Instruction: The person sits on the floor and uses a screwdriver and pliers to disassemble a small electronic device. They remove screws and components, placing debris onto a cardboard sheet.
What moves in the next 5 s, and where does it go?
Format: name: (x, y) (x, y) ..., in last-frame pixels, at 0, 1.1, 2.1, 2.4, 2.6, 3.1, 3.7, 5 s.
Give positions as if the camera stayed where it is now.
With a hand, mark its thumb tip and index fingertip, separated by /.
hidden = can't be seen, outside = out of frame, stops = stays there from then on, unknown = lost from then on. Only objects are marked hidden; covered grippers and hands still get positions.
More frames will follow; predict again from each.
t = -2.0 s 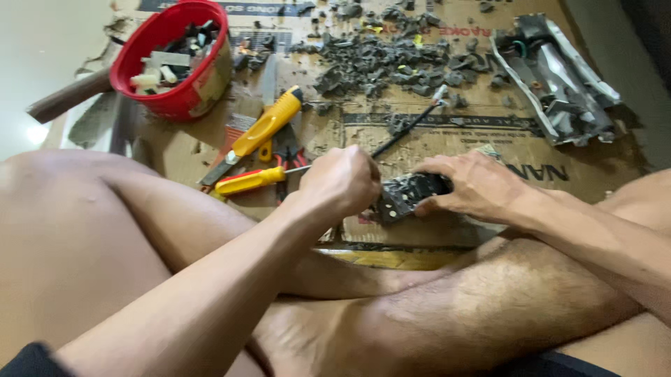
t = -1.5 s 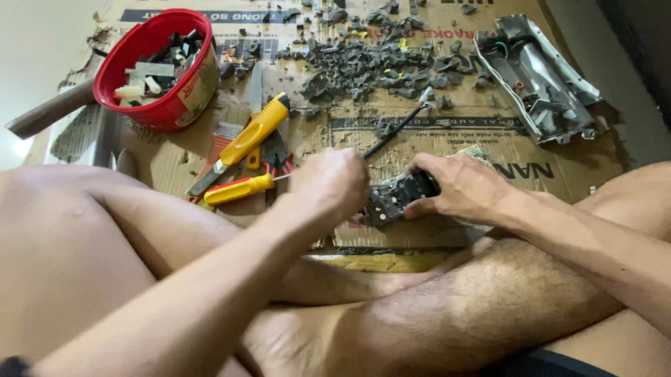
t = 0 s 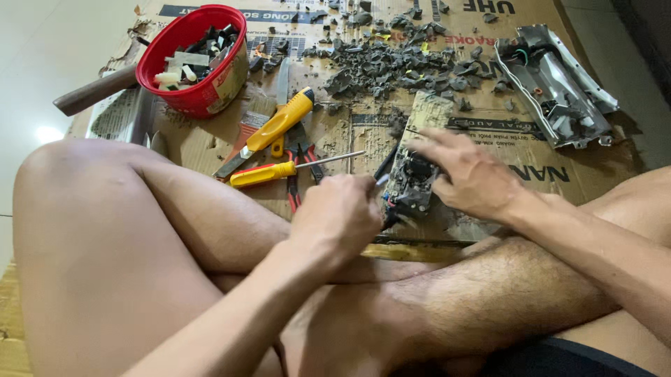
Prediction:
small amber-handled screwdriver: (377, 184) hidden hidden (401, 168) (399, 177) hidden hidden hidden
left hand: (370, 197)/(378, 201) (400, 191)/(397, 192) (406, 179)/(404, 172) (398, 175)/(405, 171) (396, 183)/(401, 179) (382, 177)/(387, 180) (394, 180)/(401, 182) (397, 190)/(397, 196)
right hand: (438, 178)/(404, 147) (416, 186)/(420, 150) (417, 188)/(422, 149) (421, 190)/(421, 148) (413, 191)/(422, 150) (413, 192)/(412, 149) (415, 188)/(418, 146) (426, 190)/(421, 152)

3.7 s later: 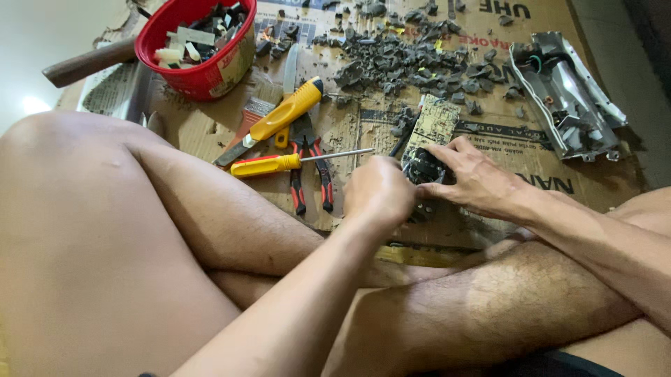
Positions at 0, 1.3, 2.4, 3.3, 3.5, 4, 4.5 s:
circuit board with black cable: (427, 153) (434, 154) (428, 161) (409, 180) stops
left hand: (400, 181)/(405, 183) (402, 191)/(401, 198) (418, 159)/(401, 167) (379, 197)/(381, 198) (376, 213)/(382, 216) (376, 213)/(382, 221) (379, 218)/(380, 218)
right hand: (419, 190)/(424, 147) (429, 193)/(427, 153) (410, 194)/(413, 157) (436, 213)/(416, 167) (410, 212)/(423, 169) (405, 208)/(425, 168) (404, 210)/(430, 176)

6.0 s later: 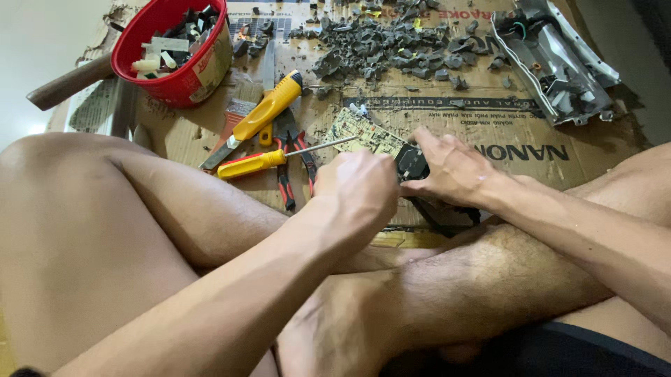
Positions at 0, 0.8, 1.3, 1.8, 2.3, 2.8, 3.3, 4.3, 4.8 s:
circuit board with black cable: (401, 157) (399, 158) (398, 150) (400, 154) (400, 155) (392, 152) (399, 142) (404, 143) (415, 140)
small amber-handled screwdriver: hidden (387, 187) hidden hidden hidden (379, 193) (353, 188) stops
red and black pliers: (294, 158) (294, 158) (294, 158) (294, 158) (294, 158) (294, 158) (285, 132) (346, 155) (352, 160)
yellow and red screwdriver: (269, 160) (269, 160) (269, 160) (269, 160) (269, 160) (269, 160) (240, 160) (239, 152) (239, 152)
left hand: (382, 181)/(379, 192) (380, 193)/(385, 199) (412, 185)/(396, 196) (370, 206)/(369, 206) (358, 211)/(366, 202) (362, 208)/(360, 203) (326, 166)/(285, 152) (339, 162)/(325, 148) (337, 175)/(332, 158)
right hand: (402, 190)/(409, 147) (398, 196)/(407, 153) (410, 193)/(417, 159) (406, 187)/(416, 148) (402, 186)/(413, 145) (397, 180)/(392, 163) (400, 157)/(412, 152) (399, 148)/(413, 126) (399, 166)/(430, 135)

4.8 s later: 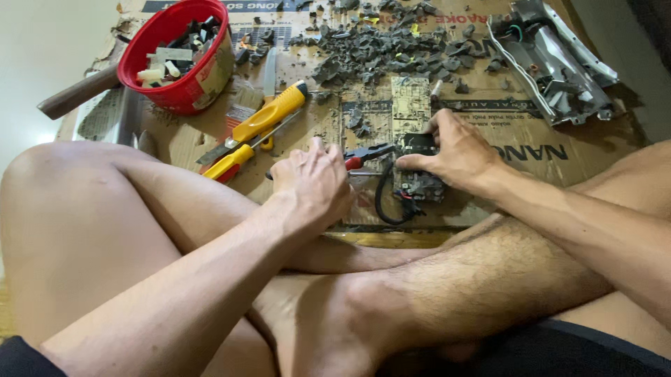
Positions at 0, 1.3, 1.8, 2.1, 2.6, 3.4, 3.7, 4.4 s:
red and black pliers: (351, 161) (368, 185) (369, 174) (377, 166) (347, 162) (348, 154) (350, 156) (346, 192)
left hand: (337, 177)/(333, 160) (379, 178)/(379, 199) (365, 194)/(367, 198) (366, 188)/(365, 193) (342, 188)/(343, 143) (335, 174)/(337, 137) (337, 172)/(328, 150) (381, 186)/(369, 194)

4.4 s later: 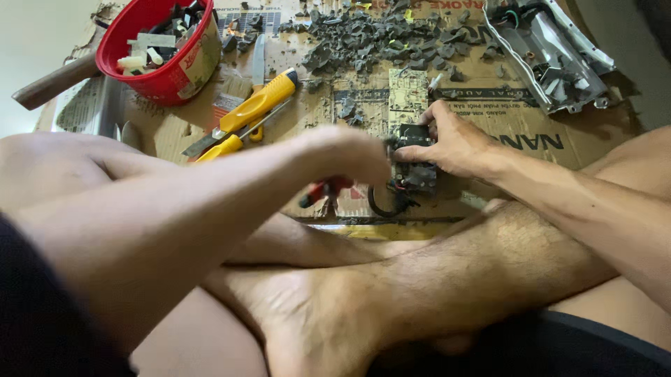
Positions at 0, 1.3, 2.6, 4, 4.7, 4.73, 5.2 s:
small amber-handled screwdriver: (308, 139) (308, 139) (308, 139) (371, 159) (380, 153) (380, 155) (383, 146)
red and black pliers: (338, 182) (359, 184) (276, 95) stops
left hand: (373, 176)/(361, 184) (377, 190)/(381, 200) (195, 7)/(206, 14) (370, 180)/(369, 184) (391, 168)/(395, 184) (390, 171)/(387, 182) (378, 179)/(386, 168)
right hand: (397, 157)/(422, 126) (414, 126)/(419, 140) (422, 119)/(427, 125) (407, 138)/(419, 126) stops

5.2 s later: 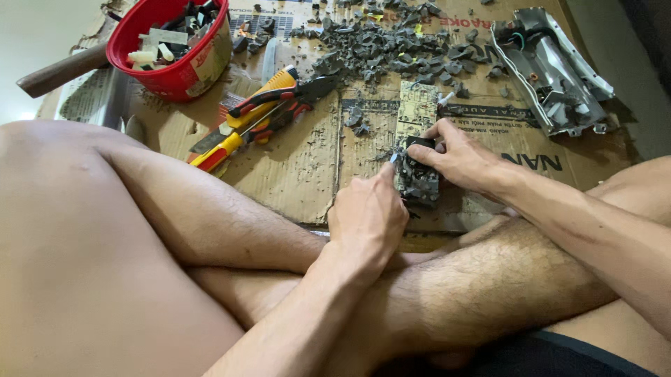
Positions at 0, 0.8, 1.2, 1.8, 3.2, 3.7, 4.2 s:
left hand: (382, 191)/(390, 179) (391, 198)/(391, 174) (393, 179)/(395, 159) (396, 180)/(396, 169) (374, 180)/(383, 184) (386, 174)/(394, 177) (390, 167)/(395, 173)
right hand: (411, 151)/(425, 140) (407, 151)/(424, 139) (409, 148)/(423, 139) (409, 154)/(423, 141) (420, 169)/(428, 139) stops

